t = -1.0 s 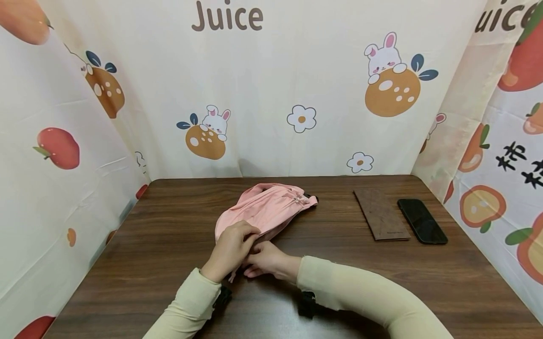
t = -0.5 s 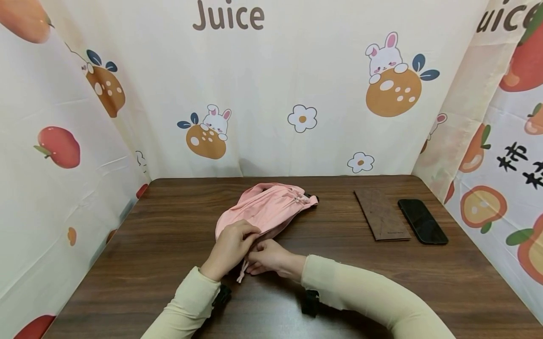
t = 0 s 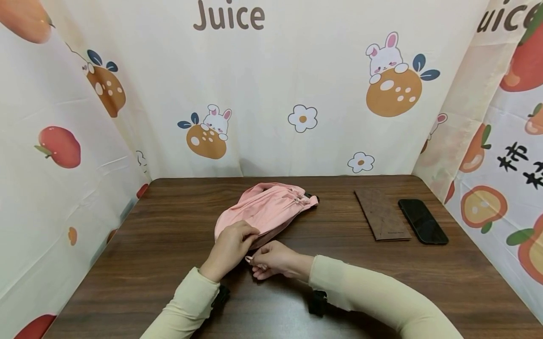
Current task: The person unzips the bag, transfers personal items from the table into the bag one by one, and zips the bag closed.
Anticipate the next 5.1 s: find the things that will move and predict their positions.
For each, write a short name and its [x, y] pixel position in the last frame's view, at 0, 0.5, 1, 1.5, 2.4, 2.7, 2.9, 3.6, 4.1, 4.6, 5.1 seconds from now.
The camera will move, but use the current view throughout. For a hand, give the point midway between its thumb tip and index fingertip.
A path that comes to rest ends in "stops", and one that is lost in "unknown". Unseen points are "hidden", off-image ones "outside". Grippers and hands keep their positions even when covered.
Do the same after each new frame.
left hand: [257, 238] [254, 239] [245, 245] [241, 254] [236, 255] [235, 255] [234, 254] [229, 254] [224, 255] stops
right hand: [250, 267] [248, 259] [248, 257] [249, 256] [258, 256] [261, 253] [264, 250] [277, 241] [290, 233] [302, 225] [316, 219]

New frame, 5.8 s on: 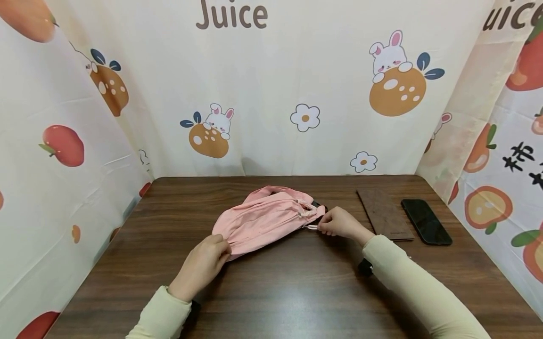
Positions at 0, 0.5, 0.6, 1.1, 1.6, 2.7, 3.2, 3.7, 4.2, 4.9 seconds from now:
left hand: [227, 258] [229, 258] [230, 257] [250, 242] [283, 220] [309, 217] [307, 213] [303, 208] [301, 209] [299, 209]
right hand: [321, 230] [321, 234] [321, 233] [320, 221] [315, 213] [315, 214] [316, 214] [310, 213] [304, 215] [304, 217]

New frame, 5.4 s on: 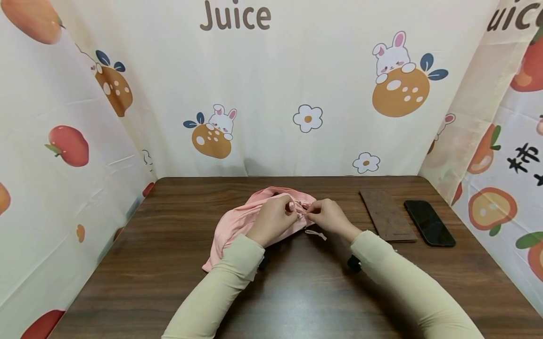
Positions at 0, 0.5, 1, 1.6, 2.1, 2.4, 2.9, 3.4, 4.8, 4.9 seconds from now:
left hand: [292, 214] [284, 217] [277, 223] [271, 231] [260, 237] [252, 240] [241, 241] [230, 243] [195, 253] [192, 254]

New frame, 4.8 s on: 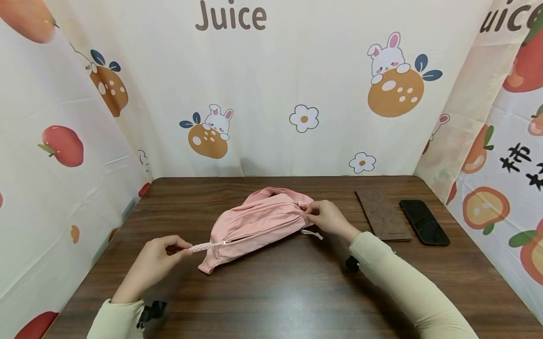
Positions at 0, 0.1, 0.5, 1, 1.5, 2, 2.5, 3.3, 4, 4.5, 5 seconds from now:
left hand: [191, 253] [188, 254] [182, 258] [192, 254] [201, 242] [240, 227] [250, 238] [248, 237] [247, 230] stops
right hand: [306, 219] [305, 219] [306, 220] [306, 219] [306, 220] [305, 220] [305, 220] [306, 220] [325, 205] [361, 192] [388, 200]

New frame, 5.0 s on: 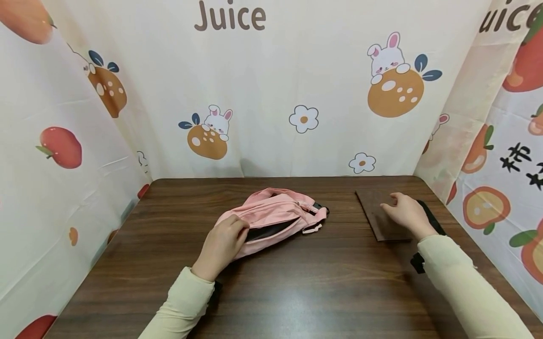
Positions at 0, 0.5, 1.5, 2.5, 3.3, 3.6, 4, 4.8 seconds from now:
brown leather wallet: [383, 215] [383, 215] [383, 215] hidden [365, 209] [356, 211] [335, 225] [310, 258]
right hand: [388, 200] [392, 210] [394, 214] unknown

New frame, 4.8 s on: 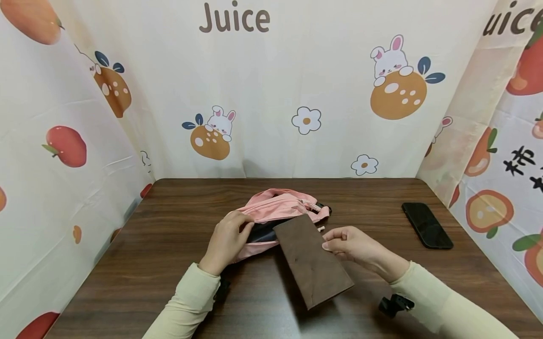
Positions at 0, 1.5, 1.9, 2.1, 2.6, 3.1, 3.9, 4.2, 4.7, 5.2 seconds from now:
brown leather wallet: [311, 259] [283, 245] [284, 243] [283, 239] [280, 231] [276, 232] [273, 229] [274, 228] [269, 230] hidden
left hand: [253, 224] [253, 224] [253, 223] [254, 222] [257, 223] [258, 223] [261, 222] stops
right hand: [323, 248] [298, 238] [299, 236] [299, 233] [297, 223] [295, 226] [289, 222] [291, 221] [282, 226] [269, 222]

